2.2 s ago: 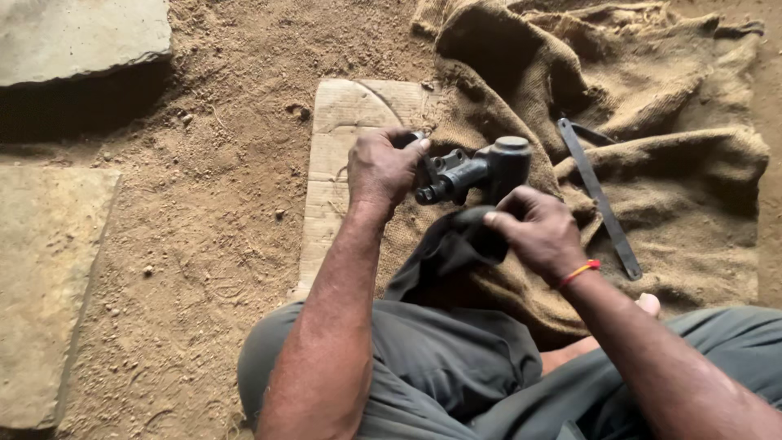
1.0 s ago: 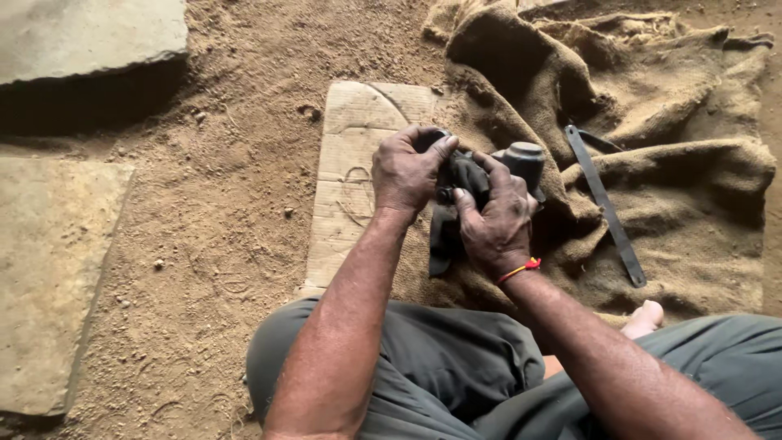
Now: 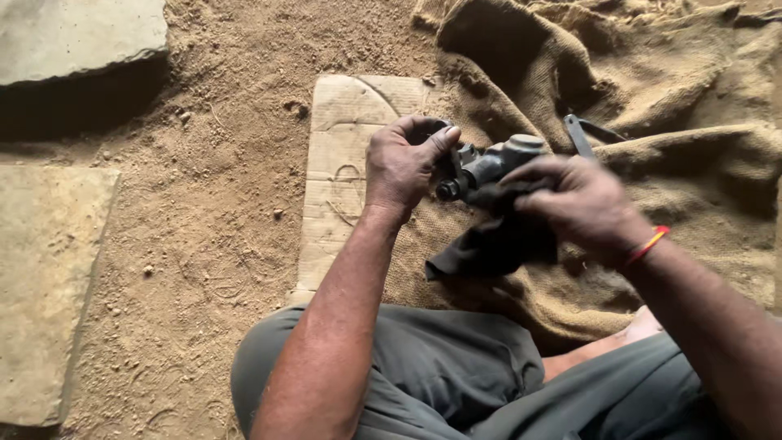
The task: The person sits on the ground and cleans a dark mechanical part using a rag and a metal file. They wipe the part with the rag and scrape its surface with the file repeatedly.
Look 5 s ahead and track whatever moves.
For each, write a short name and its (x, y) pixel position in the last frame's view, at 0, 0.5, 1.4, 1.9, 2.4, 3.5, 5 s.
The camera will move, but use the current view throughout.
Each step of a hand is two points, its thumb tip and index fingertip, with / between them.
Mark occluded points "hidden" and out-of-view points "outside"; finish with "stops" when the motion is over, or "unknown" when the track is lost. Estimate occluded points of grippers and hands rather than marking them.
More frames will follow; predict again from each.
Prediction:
dark metal mechanical part: (484, 167) (461, 166) (469, 161) (460, 162) (477, 158) (515, 161) (509, 161)
dark rag: (495, 238) (482, 219) (465, 232) (464, 232) (469, 228) (484, 194) (487, 222)
right hand: (523, 205)/(504, 191) (479, 146)/(472, 139) (471, 184)/(462, 168) (476, 179)/(466, 162) (492, 174)/(472, 159) (485, 185)/(478, 161) (476, 166)/(464, 151)

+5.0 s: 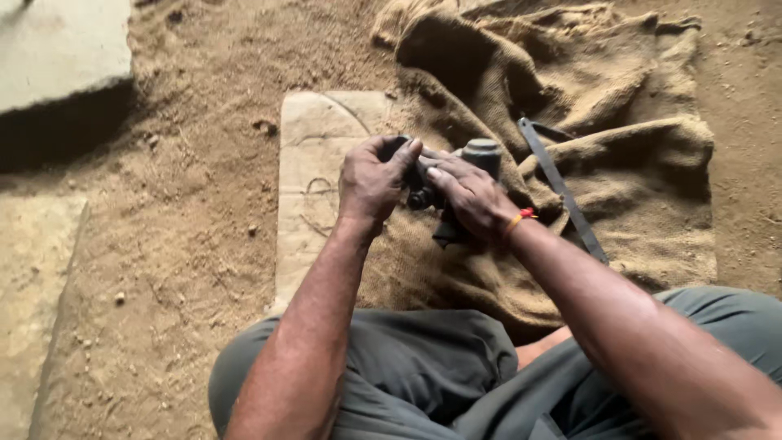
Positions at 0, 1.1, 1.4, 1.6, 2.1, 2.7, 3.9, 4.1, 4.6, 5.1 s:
dark metal mechanical part: (464, 164) (452, 158) (438, 152) (479, 154) (517, 162) (507, 153) (453, 173) (449, 173) (438, 174) (447, 182)
dark rag: (450, 222) (430, 179) (437, 178) (507, 180) (577, 186) (560, 191) (457, 273) (450, 261) (425, 203) (411, 220)
left hand: (415, 145)/(412, 147) (423, 134)/(425, 139) (422, 136)/(422, 123) (395, 134)/(398, 129) (392, 134)/(396, 130) (389, 135)/(394, 129) (382, 131)/(390, 117) (374, 135)/(392, 122) (373, 143)/(388, 124) (359, 147)/(372, 140)
right hand: (434, 170)/(423, 157) (411, 191)/(426, 168) (440, 162)/(455, 135) (513, 110)/(520, 92) (589, 102)/(592, 143) (553, 105)/(562, 138) (419, 211)/(430, 192) (424, 209)/(432, 197) (423, 215)/(415, 186) (424, 243)/(410, 204)

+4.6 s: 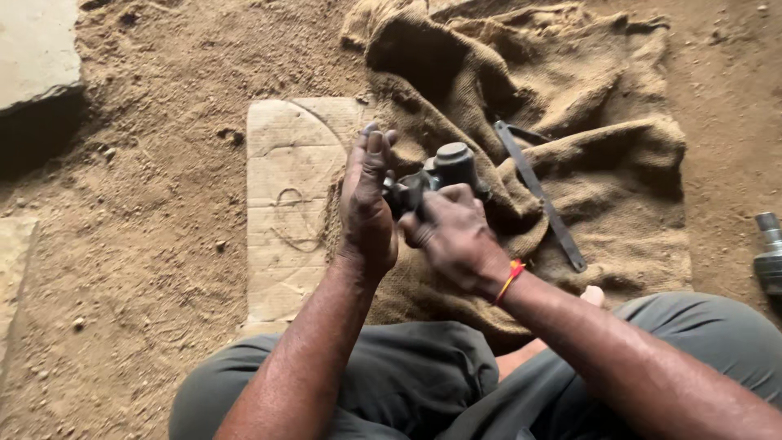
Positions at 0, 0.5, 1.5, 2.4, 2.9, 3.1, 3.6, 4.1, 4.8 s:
dark metal mechanical part: (434, 178) (442, 185) (468, 170) (458, 155) (463, 183) (459, 194) (466, 163) (457, 205) (454, 177)
dark rag: (420, 208) (406, 225) (443, 188) (401, 167) (474, 146) (488, 158) (445, 187) (482, 168) (398, 161)
left hand: (368, 148)/(381, 127) (351, 150)/(363, 142) (339, 143)/(380, 129) (333, 137)/(392, 115) (441, 159)/(441, 131) (449, 162)/(420, 125) (423, 157)/(426, 137) (426, 156)/(418, 132) (371, 140)/(411, 138)
right hand: (419, 221)/(409, 190) (420, 248)/(405, 208) (403, 243)/(395, 193) (415, 166)/(402, 150) (478, 122)/(461, 126) (517, 122)/(488, 121) (442, 201)/(444, 165) (506, 125)/(487, 129) (532, 161)/(543, 158)

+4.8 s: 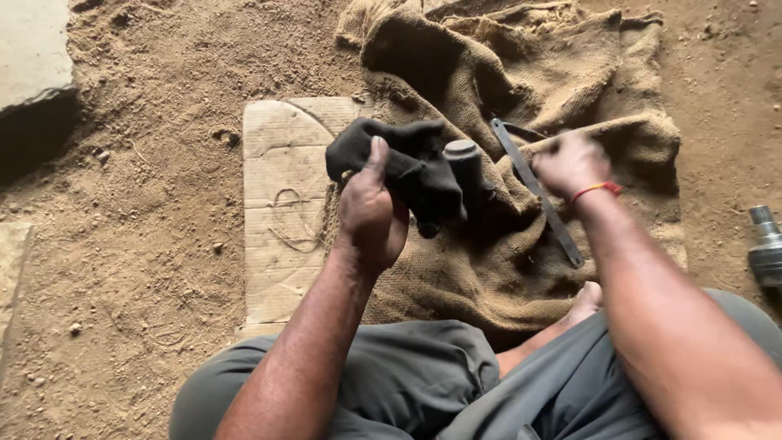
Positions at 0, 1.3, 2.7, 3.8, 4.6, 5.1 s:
dark metal mechanical part: (457, 177) (471, 178) (470, 185) (479, 181) (440, 200) (448, 205)
dark rag: (401, 161) (407, 139) (406, 144) (453, 161) (369, 181) (383, 177)
long flat metal file blade: (538, 193) (581, 222) (605, 230) (511, 229) (622, 205) (633, 215)
left hand: (373, 140)/(414, 138) (357, 119)/(417, 102) (339, 126)/(404, 107) (445, 150)/(457, 169) (340, 153)/(357, 169) (348, 156)/(365, 166)
right hand: (537, 160)/(548, 157) (498, 220)/(505, 220) (538, 234)/(534, 224) (483, 245)/(483, 200) (526, 177)/(522, 156) (527, 185)/(532, 154)

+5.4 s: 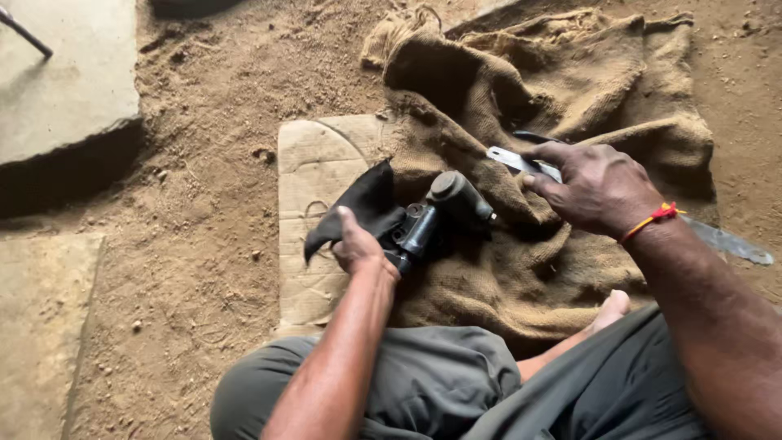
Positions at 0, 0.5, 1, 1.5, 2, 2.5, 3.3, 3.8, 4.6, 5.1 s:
dark metal mechanical part: (433, 215) (453, 210) (444, 204) (450, 201) (443, 204) (448, 205) (457, 202) (456, 197) (446, 203) (447, 202)
dark rag: (364, 208) (384, 188) (374, 191) (387, 174) (376, 178) (380, 182) (391, 180) (390, 177) (377, 187) (378, 188)
long flat metal file blade: (629, 205) (620, 205) (650, 227) (640, 216) (637, 224) (639, 217) (640, 220) (649, 227) (621, 226) (625, 222)
left hand: (338, 205)/(358, 233) (370, 160)/(378, 172) (346, 160)/(364, 165) (373, 153)/(386, 159) (358, 153)/(374, 156) (367, 155)/(387, 171) (367, 156)/(385, 162) (360, 153)/(377, 157) (353, 165)/(370, 168) (354, 156)/(373, 170)
right hand: (525, 181)/(533, 155) (518, 179)/(522, 153) (544, 217)/(541, 192) (520, 204)/(519, 189) (515, 210)/(510, 194) (515, 204)/(515, 193) (510, 207)/(508, 190) (517, 215)/(515, 195) (513, 203)/(511, 189) (507, 203)/(507, 187)

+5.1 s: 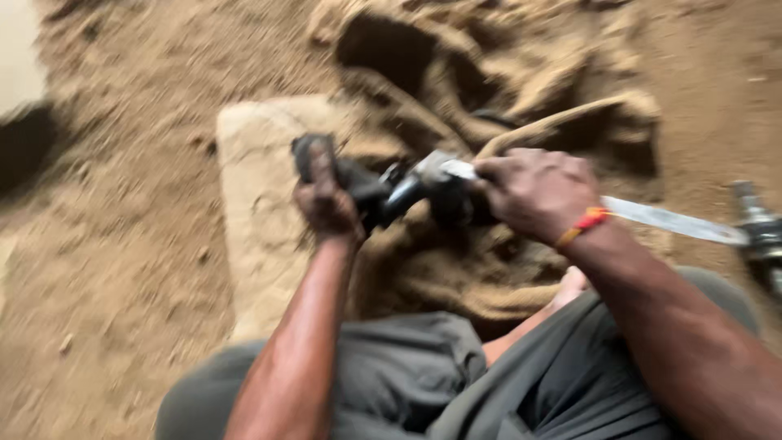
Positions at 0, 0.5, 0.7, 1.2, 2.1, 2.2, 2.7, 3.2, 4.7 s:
dark rag: (347, 177) (347, 170) (349, 160) (349, 165) (353, 168) (348, 164) (354, 169) (358, 169) (348, 177)
long flat metal file blade: (596, 204) (590, 217) (594, 197) (594, 195) (594, 197) (594, 198) (585, 178) (584, 187) (586, 189)
left hand: (320, 143)/(341, 158) (314, 144)/(332, 147) (321, 138)/(341, 140) (322, 136)/(345, 145) (325, 139)/(348, 149) (320, 134)/(344, 146) (330, 143)/(353, 154) (329, 144)/(355, 160) (315, 147)/(336, 153)
right hand: (482, 189)/(480, 172) (472, 204)/(467, 181) (478, 183)/(476, 164) (474, 173)/(475, 158) (481, 168)/(476, 158) (493, 170)/(483, 157) (495, 151)/(504, 145) (485, 161)/(487, 149) (488, 158)/(497, 149)

